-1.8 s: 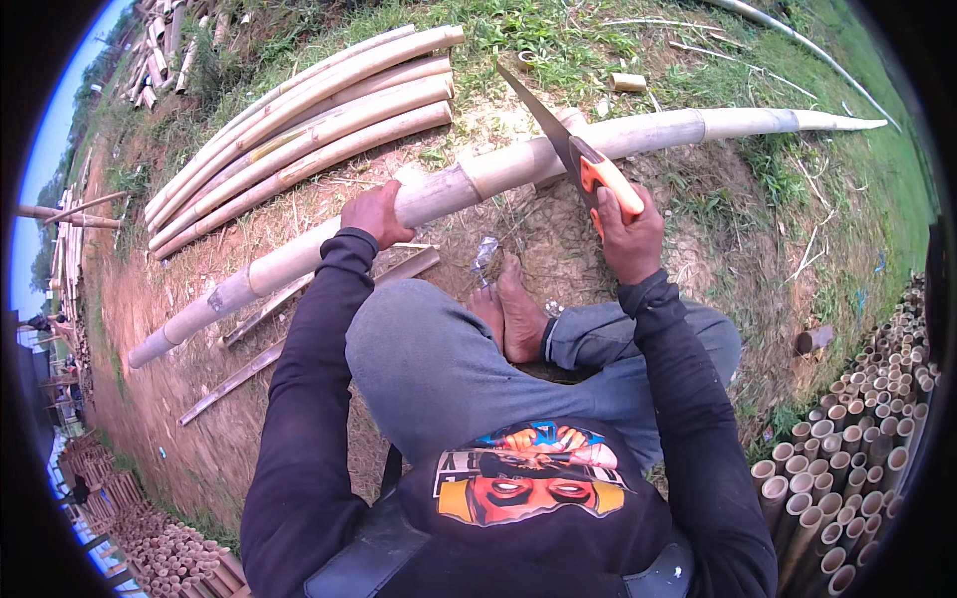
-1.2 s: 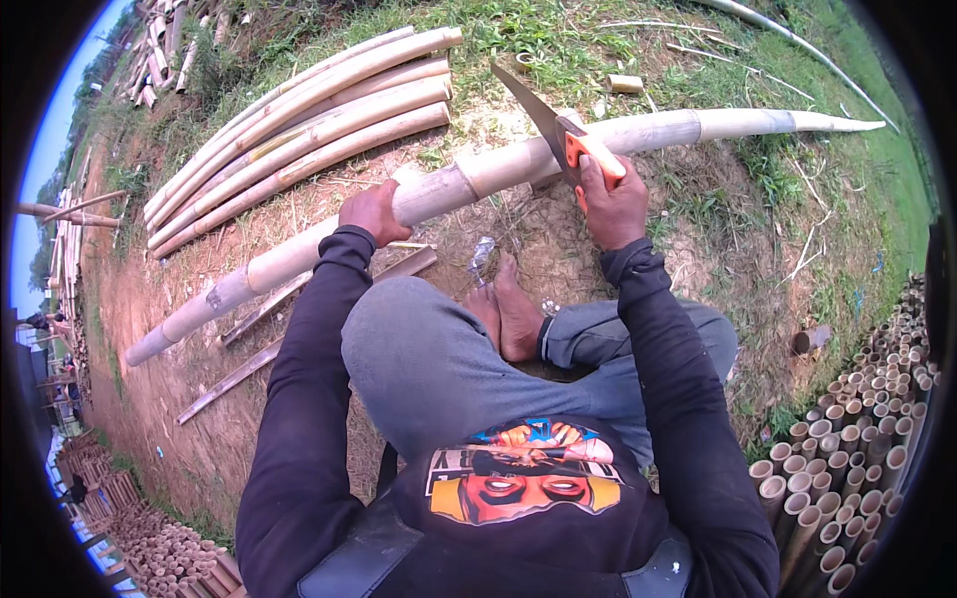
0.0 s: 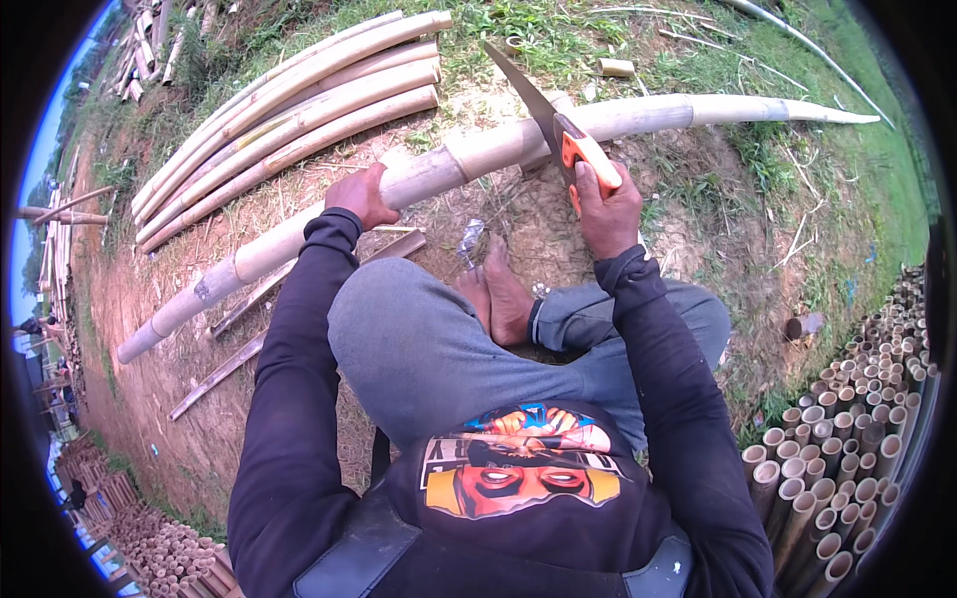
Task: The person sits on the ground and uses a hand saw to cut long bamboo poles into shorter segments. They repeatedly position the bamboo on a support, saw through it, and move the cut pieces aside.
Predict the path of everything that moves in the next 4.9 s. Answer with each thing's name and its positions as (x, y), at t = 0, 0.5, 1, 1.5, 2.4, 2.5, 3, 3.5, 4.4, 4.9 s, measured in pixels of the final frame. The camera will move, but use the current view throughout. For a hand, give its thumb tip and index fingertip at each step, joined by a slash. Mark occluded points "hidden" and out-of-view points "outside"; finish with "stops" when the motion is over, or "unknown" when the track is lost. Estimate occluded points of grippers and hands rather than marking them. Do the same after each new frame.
hand saw with orange handle: (559, 135) (554, 128) (558, 133) (571, 162) (597, 225) (617, 259) (614, 251) (598, 221) (549, 128) (559, 150)
right hand: (580, 175)/(589, 170) (571, 149)/(581, 143) (579, 159)/(588, 156) (602, 211)/(605, 204) (625, 272)/(628, 257) (646, 342)/(651, 328) (648, 333)/(652, 321) (634, 290)/(637, 278) (568, 149)/(573, 147) (586, 183)/(590, 183)

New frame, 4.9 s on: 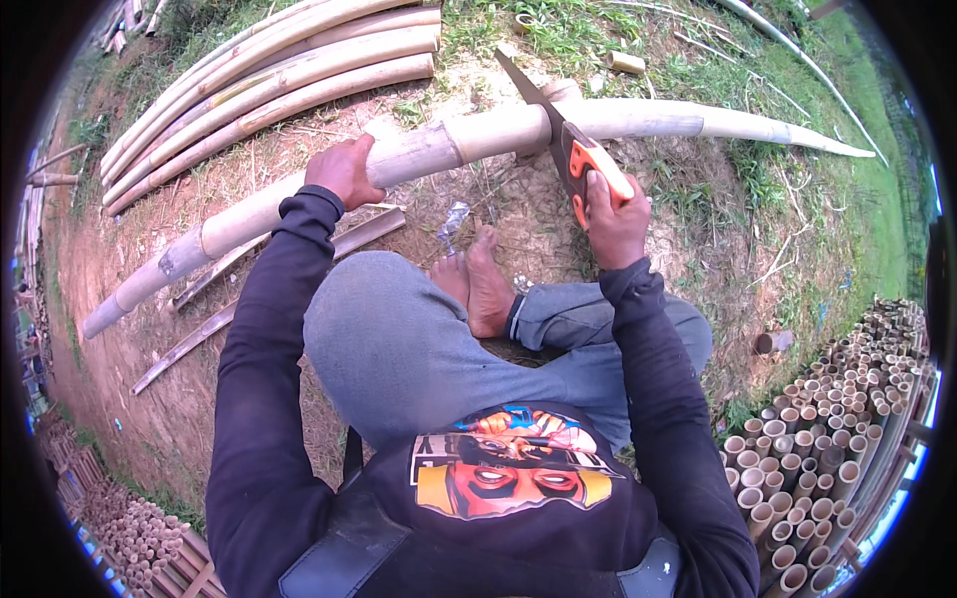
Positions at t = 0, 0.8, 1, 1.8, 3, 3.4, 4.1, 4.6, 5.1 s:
hand saw with orange handle: (565, 144) (585, 190) (603, 242) (556, 129) (575, 186) (553, 133) (611, 233) (734, 300) (717, 281)
short thick bamboo segment: (277, 206) (278, 207) (280, 207) (289, 209) (310, 207) (306, 207) (289, 197) (307, 255) (270, 273)
long bamboo pole: (716, 121) (717, 121) (713, 121) (716, 122) (717, 121) (714, 122) (698, 113) stops
left hand: (378, 193)/(368, 147) (376, 194)/(369, 147) (376, 195)/(370, 148) (379, 198)/(372, 152) (381, 202)/(373, 153) (380, 202)/(371, 155) (360, 190)/(352, 143) (405, 265)/(398, 217) (271, 251)/(228, 269)
right hand: (590, 183)/(592, 183) (609, 240)/(612, 232) (630, 311)/(634, 300) (566, 171)/(576, 168) (588, 250)/(600, 242) (560, 188)/(573, 185) (636, 323)/(653, 311) (741, 286)/(743, 291) (603, 207)/(594, 215)

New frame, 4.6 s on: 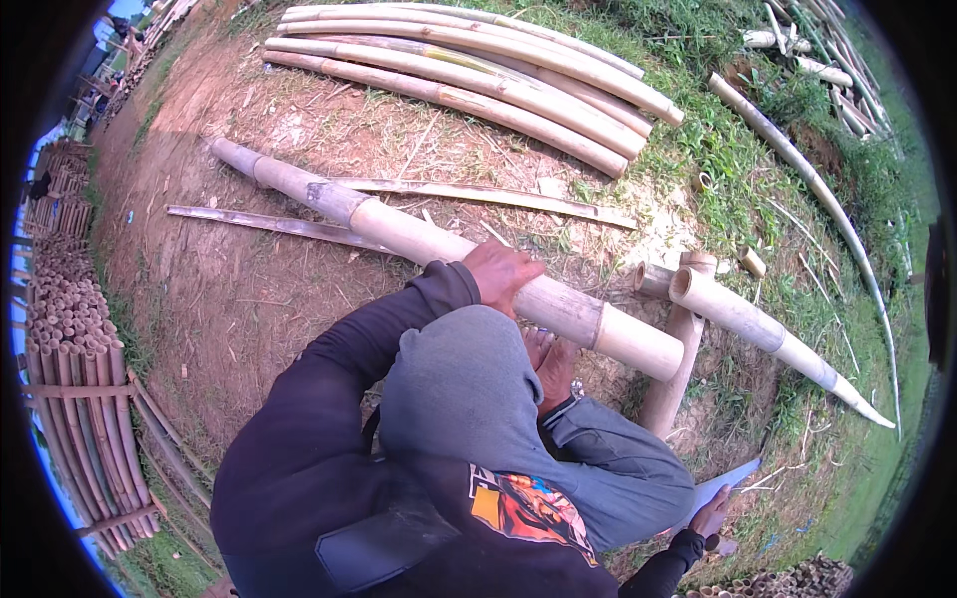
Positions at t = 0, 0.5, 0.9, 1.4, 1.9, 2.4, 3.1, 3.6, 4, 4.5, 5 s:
short thick bamboo segment: (437, 248) (381, 230) (410, 171) (470, 58) (468, 102) (477, 73) (477, 84) (474, 109) (449, 160) (430, 179) (429, 160)
left hand: (510, 316)/(530, 276) (415, 223)/(363, 203) (389, 157)/(386, 170) (479, 69)/(450, 61) (503, 105)/(447, 118) (507, 104)/(485, 76) (520, 132)/(493, 101) (520, 147)/(540, 111) (491, 211)/(499, 172) (421, 176)/(386, 196) (426, 155)/(412, 167)
right hand: (727, 485)/(726, 490) (681, 373)/(667, 373) (710, 303)/(701, 297) (645, 168)/(659, 161) (588, 339)/(595, 321) (592, 364)/(600, 349) (580, 378)/(587, 367) (580, 382)/(587, 372) (613, 253)/(622, 212) (594, 258)/(605, 218) (609, 255)/(621, 217)

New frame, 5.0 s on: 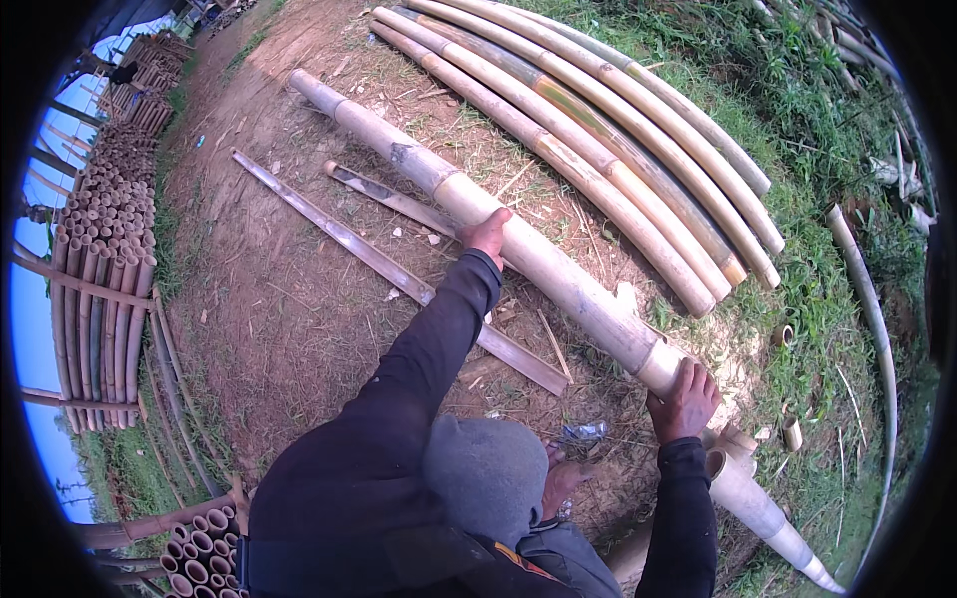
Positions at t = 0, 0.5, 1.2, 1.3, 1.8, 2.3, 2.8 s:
short thick bamboo segment: (501, 232) (612, 126) (625, 149) stops
long bamboo pole: (773, 525) (773, 525) (773, 525) (785, 542) (765, 584) (716, 583) (702, 511)
left hand: (505, 208)/(488, 213) (625, 173)/(587, 121) (714, 413)/(732, 362) (697, 480)/(724, 426) (585, 392)/(645, 350) (297, 183)/(325, 107) (517, 348)/(574, 315)
right hand: (657, 393)/(688, 362) (687, 324)/(716, 287) (566, 528)/(584, 519) (563, 525)/(579, 516) (677, 534)/(672, 525) (725, 486)/(720, 452) (494, 436)/(495, 399)

